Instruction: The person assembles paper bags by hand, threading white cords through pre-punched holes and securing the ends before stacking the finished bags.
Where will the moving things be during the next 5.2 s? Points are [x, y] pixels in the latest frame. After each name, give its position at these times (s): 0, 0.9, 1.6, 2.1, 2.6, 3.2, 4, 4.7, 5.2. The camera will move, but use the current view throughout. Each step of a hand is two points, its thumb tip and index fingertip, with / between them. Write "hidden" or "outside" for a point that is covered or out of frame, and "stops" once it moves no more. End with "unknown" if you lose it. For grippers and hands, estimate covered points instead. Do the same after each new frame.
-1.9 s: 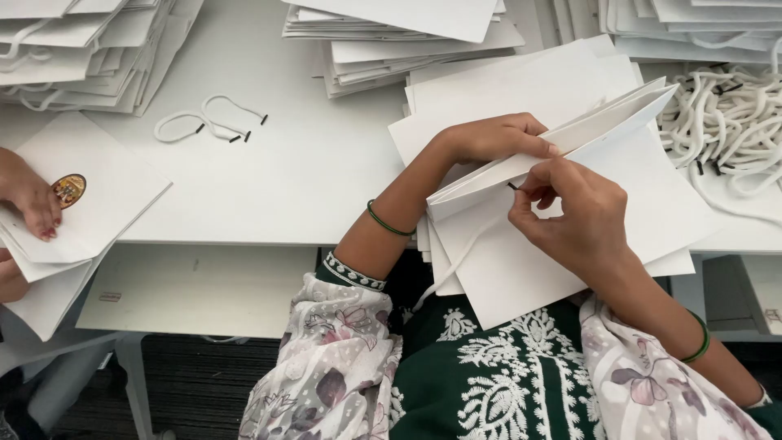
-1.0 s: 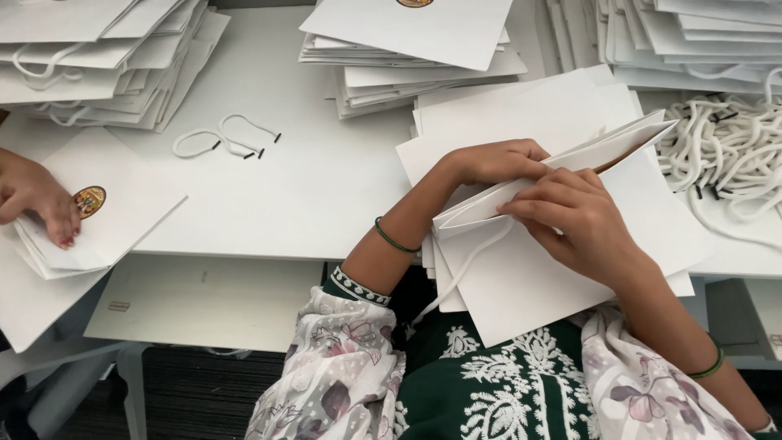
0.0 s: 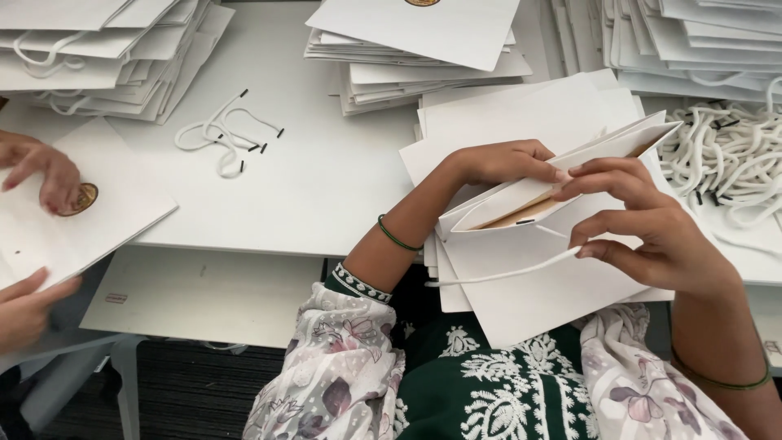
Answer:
white paper bag with round logo: [547, 205] [536, 184] [526, 183] [522, 183] [519, 184] [523, 186] [529, 202] stops
white cord with black tips: [544, 264] [596, 230] [579, 226] [579, 229] [574, 231] [584, 242] [548, 246] stops
left hand: [560, 178]/[552, 174] [535, 147]/[521, 151] [517, 136]/[504, 132] [516, 134]/[507, 137] [512, 138]/[500, 135] [519, 147]/[506, 156] [538, 172]/[524, 169] stops
right hand: [574, 260]/[577, 246] [703, 237]/[724, 209] [671, 280]/[685, 244] [720, 277]/[727, 259] [688, 283]/[700, 272] [695, 245]/[692, 234] [599, 166]/[603, 163] [577, 163]/[585, 141] [590, 170]/[602, 164]

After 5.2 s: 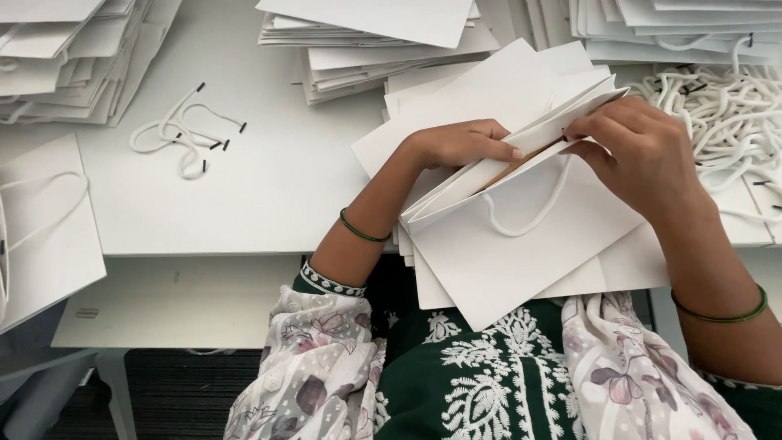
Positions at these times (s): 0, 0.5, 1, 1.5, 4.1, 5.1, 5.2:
white paper bag with round logo: hidden hidden hidden hidden [514, 188] [530, 183] [530, 184]
white cord with black tips: [532, 226] [528, 238] [543, 233] [590, 216] hidden hidden hidden
left hand: [518, 155]/[507, 151] [519, 157]/[511, 153] [520, 155]/[512, 151] [522, 122]/[521, 105] [464, 82]/[450, 78] [486, 108]/[484, 103] [488, 116]/[486, 108]
right hand: [569, 142]/[580, 136] [571, 149]/[572, 125] [584, 149]/[586, 151] [650, 173]/[684, 185] [678, 64]/[680, 85] [552, 119]/[539, 96] [568, 106]/[558, 89]

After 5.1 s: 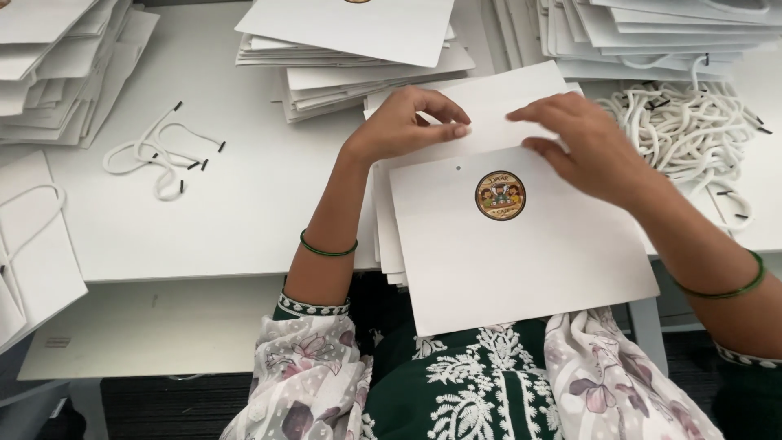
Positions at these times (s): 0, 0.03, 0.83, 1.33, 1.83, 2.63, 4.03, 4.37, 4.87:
white cord with black tips: hidden hidden [736, 78] [515, 211] [501, 211] [491, 254] [499, 201] [532, 173] [597, 147]
left hand: [467, 131]/[464, 125] [469, 139]/[467, 130] [458, 155]/[465, 150] [447, 153]/[460, 149] [447, 151]/[457, 150] [449, 157]/[464, 154] [463, 151]/[461, 151] [479, 146]/[486, 145] [488, 145]/[475, 154]
right hand: [529, 141]/[517, 120] [544, 129]/[534, 113] [734, 70]/[731, 66] [642, 139]/[610, 120] [437, 269]/[414, 263] [486, 165]/[481, 156] [495, 169]/[490, 174] [538, 133]/[535, 158] [730, 120]/[718, 109]

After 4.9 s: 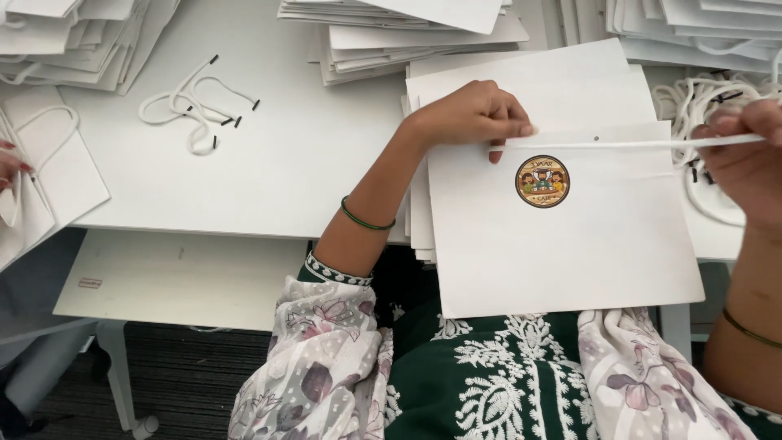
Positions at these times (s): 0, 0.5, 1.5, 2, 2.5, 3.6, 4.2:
white paper bag with round logo: [552, 183] [570, 195] [557, 181] [558, 182] [560, 176] stops
white cord with black tips: [648, 144] [666, 180] [593, 228] [593, 235] [596, 244] [587, 232] [588, 238]
left hand: [530, 133]/[515, 142] [558, 198]/[579, 128] [547, 210]/[569, 173] [544, 230]/[564, 194] [540, 239]/[555, 204] stops
right hand: outside [779, 112]/[751, 122] [599, 154]/[621, 150] [613, 166]/[612, 149] [617, 160]/[620, 138] [624, 149]/[636, 145] [617, 186]/[629, 182]

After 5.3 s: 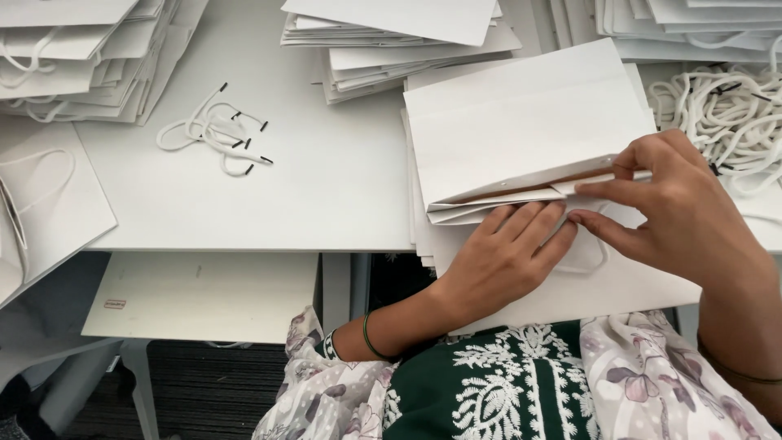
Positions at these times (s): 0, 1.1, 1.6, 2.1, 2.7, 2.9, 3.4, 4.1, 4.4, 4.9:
white cord with black tips: [596, 266] [600, 275] [605, 276] stops
white cord with black tips: hidden hidden hidden hidden [611, 90] hidden hidden hidden [586, 111] [526, 148]
left hand: [548, 247]/[567, 219] [551, 256]/[568, 200] [552, 263]/[573, 197] [553, 261]/[576, 197] [544, 251]/[576, 200] [545, 251]/[577, 200] [547, 250]/[578, 201] [549, 252]/[576, 199] [549, 251]/[576, 196] [543, 246]/[576, 198]
right hand: [580, 216]/[584, 177] [689, 130]/[691, 123] unknown

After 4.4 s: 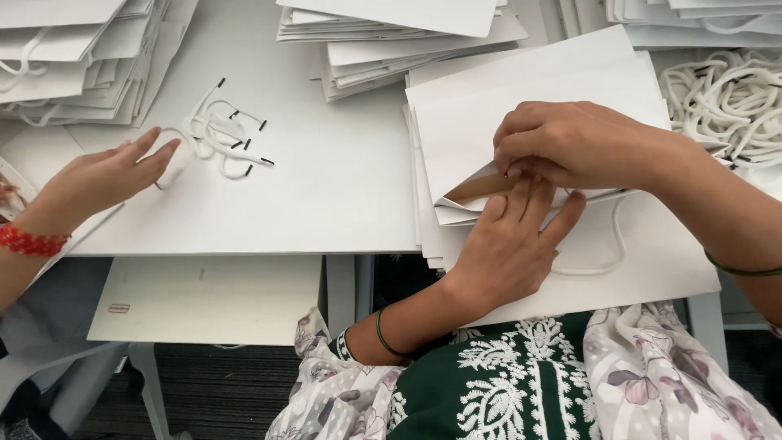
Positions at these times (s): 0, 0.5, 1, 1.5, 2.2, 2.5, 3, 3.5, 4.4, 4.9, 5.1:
white cord with black tips: [586, 104] [525, 141] [584, 119] [582, 112] [606, 125] [637, 126] [632, 122] [600, 134] [603, 144] stops
right hand: [520, 168]/[506, 161] [527, 130]/[516, 121] [614, 109]/[621, 93] [621, 119]/[628, 113] [648, 117]/[641, 112] [655, 132]/[641, 128] [635, 126]/[625, 121] [645, 123]/[622, 128] [632, 133]/[630, 126] [643, 148]/[621, 135] [653, 159]/[627, 162]

